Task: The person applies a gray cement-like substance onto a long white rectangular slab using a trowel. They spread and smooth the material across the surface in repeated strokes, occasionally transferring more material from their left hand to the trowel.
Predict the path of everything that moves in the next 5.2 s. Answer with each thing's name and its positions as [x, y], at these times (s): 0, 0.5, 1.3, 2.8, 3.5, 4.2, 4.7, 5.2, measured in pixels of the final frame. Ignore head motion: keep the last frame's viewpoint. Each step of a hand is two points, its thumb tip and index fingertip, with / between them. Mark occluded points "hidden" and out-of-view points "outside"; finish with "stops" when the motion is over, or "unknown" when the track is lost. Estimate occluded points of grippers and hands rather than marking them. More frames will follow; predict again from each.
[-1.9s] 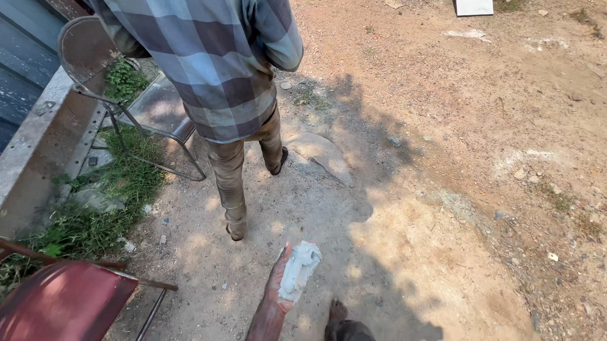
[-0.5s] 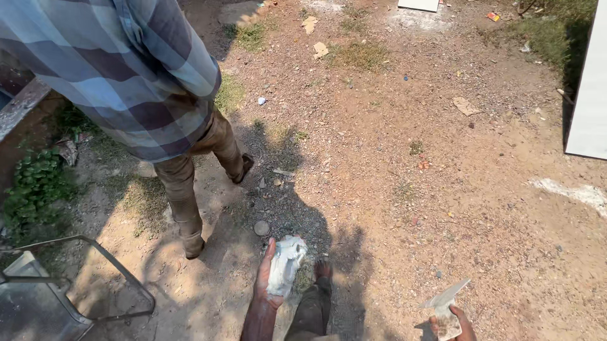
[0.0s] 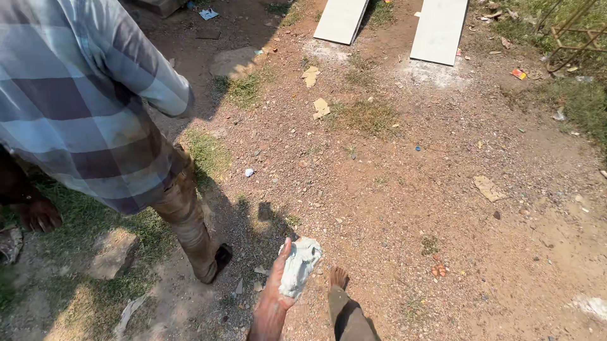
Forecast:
wide putty trowel: hidden [393, 125] hidden outside outside outside outside outside
lump of gray putty: [300, 267] [296, 109] outside outside outside outside outside outside
left hand: [287, 244]/[304, 245] [284, 96]/[298, 97] outside outside outside outside outside outside

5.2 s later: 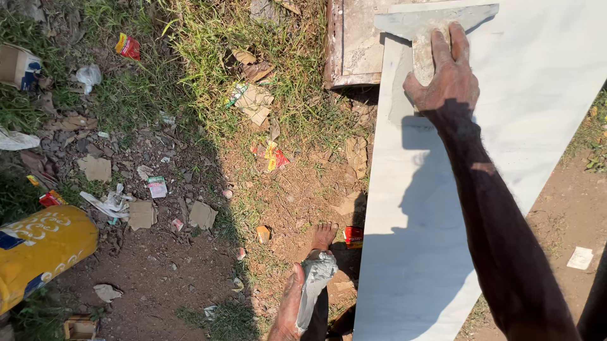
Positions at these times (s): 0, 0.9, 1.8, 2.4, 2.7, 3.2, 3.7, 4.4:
wide putty trowel: [432, 33] [395, 127] [415, 25] [438, 25] [426, 68] [391, 199] [378, 308] [421, 126]
lump of gray putty: [314, 287] [317, 287] [309, 284] [316, 284] [318, 281] [315, 254] [386, 247] [312, 289]
left hand: [294, 263]/[314, 264] [297, 265]/[321, 263] [288, 263]/[310, 262] [295, 262]/[318, 258] [298, 261]/[324, 257] [296, 242]/[316, 217] [350, 223]/[407, 209] [292, 267]/[321, 259]
right hand: [411, 79]/[442, 33] [377, 156]/[407, 121] [387, 80]/[419, 41] [414, 75]/[451, 26] [405, 110]/[422, 76] [376, 223]/[397, 199] outside/[380, 288] [409, 161]/[426, 128]

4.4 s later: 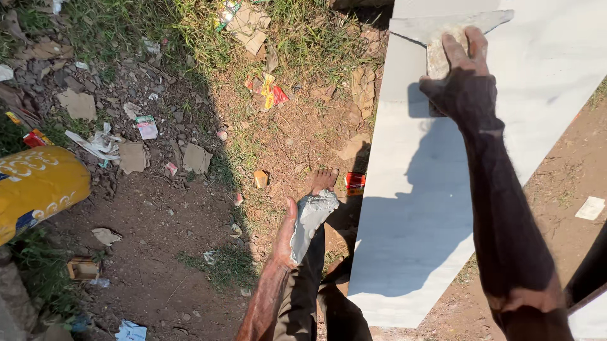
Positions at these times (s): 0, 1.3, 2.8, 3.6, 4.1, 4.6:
wide putty trowel: [446, 38] [436, 43] [371, 229] [402, 179] [373, 243] [362, 268]
lump of gray putty: [310, 223] [300, 248] [307, 306] [303, 305] [303, 322] [296, 312]
left hand: [288, 199]/[321, 194] [275, 232]/[308, 219] [286, 296]/[312, 277] [278, 300]/[306, 282] [281, 314]/[307, 291] [283, 305]/[301, 285]
right hand: [427, 84]/[451, 42] [417, 63]/[443, 37] [361, 241]/[376, 226] [389, 200]/[403, 177] [361, 255]/[375, 244] [356, 285]/[371, 272]

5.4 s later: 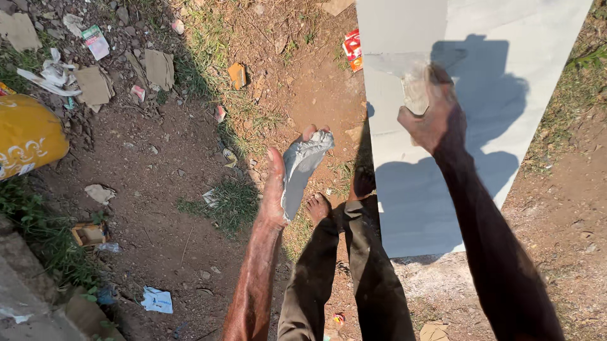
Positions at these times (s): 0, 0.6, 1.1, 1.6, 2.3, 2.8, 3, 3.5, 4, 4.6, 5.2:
wide putty trowel: [415, 78] [401, 134] [388, 169] [416, 242] hidden hidden hidden hidden hidden outside outside
lump of gray putty: [303, 170] [303, 214] [309, 206] [412, 195] hidden hidden hidden hidden hidden outside outside
left hand: [262, 160]/[313, 143] [276, 197]/[316, 187] [286, 191]/[325, 185] [336, 169]/[421, 133] unknown
right hand: [406, 114]/[428, 76] [391, 162]/[406, 134] [379, 191]/[393, 171] [398, 289]/[432, 238] unknown

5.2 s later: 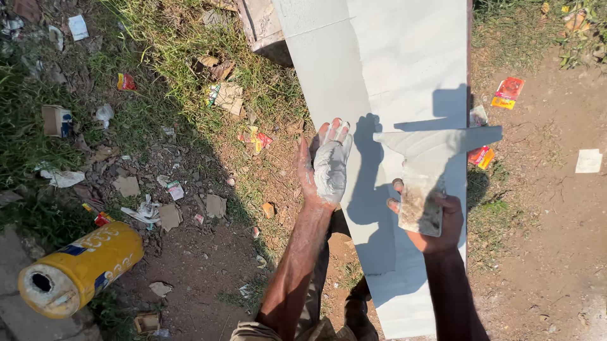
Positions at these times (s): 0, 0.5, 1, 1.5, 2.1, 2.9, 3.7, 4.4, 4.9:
wide putty trowel: [425, 169] [386, 177] [386, 66] outside [388, 30] [368, 172] outside [412, 180] [383, 62]
lump of gray putty: [330, 170] [353, 163] [305, 161] [305, 244] [318, 231] [353, 150] [315, 253] [332, 272] [335, 261]
left hand: [300, 143]/[334, 126] [336, 129]/[364, 129] [291, 135]/[314, 128] [293, 219]/[313, 217] [306, 209]/[326, 204] [349, 115]/[376, 117] [304, 237]/[316, 237] [327, 259]/[341, 258] [328, 245]/[339, 247]
right hand: [421, 201]/[412, 170] [390, 205]/[390, 176] [389, 90]/[385, 62] [375, 6]/outside [383, 69]/[394, 31] [393, 170]/[365, 168] [372, 11]/outside [400, 203]/[412, 182] [380, 95]/[397, 64]

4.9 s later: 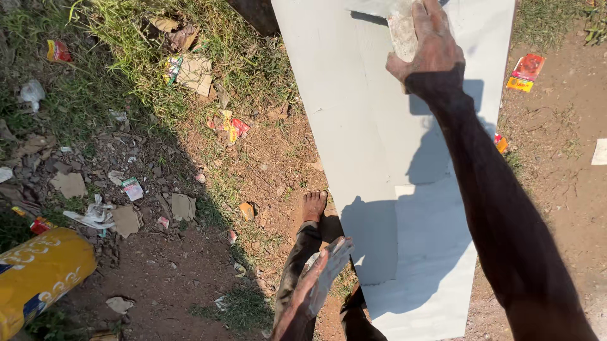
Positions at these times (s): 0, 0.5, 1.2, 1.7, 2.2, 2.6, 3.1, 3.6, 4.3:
wide putty trowel: [399, 21] [410, 158] [402, 279] [413, 297] [425, 266] [423, 275] [399, 85] [410, 250] [419, 320]
lump of gray putty: [328, 275] [324, 286] [344, 322] [364, 292] [389, 256] [402, 256] [319, 285] [327, 318] hidden
left hand: [320, 256]/[333, 256] [321, 270]/[337, 256] [348, 304]/[350, 294] [389, 250]/[419, 266] [383, 229]/[388, 218] [368, 229]/[370, 219] [319, 269]/[331, 261] [328, 302]/[340, 286] [387, 274]/[400, 282]
right hand: [392, 67]/[418, 24] [406, 192]/[416, 163] [397, 292]/[408, 276] [400, 329]/[417, 303] [426, 294]/[424, 262] [459, 290]/[420, 268] [392, 117]/[404, 83] [403, 269]/[411, 249] outside/[427, 322]

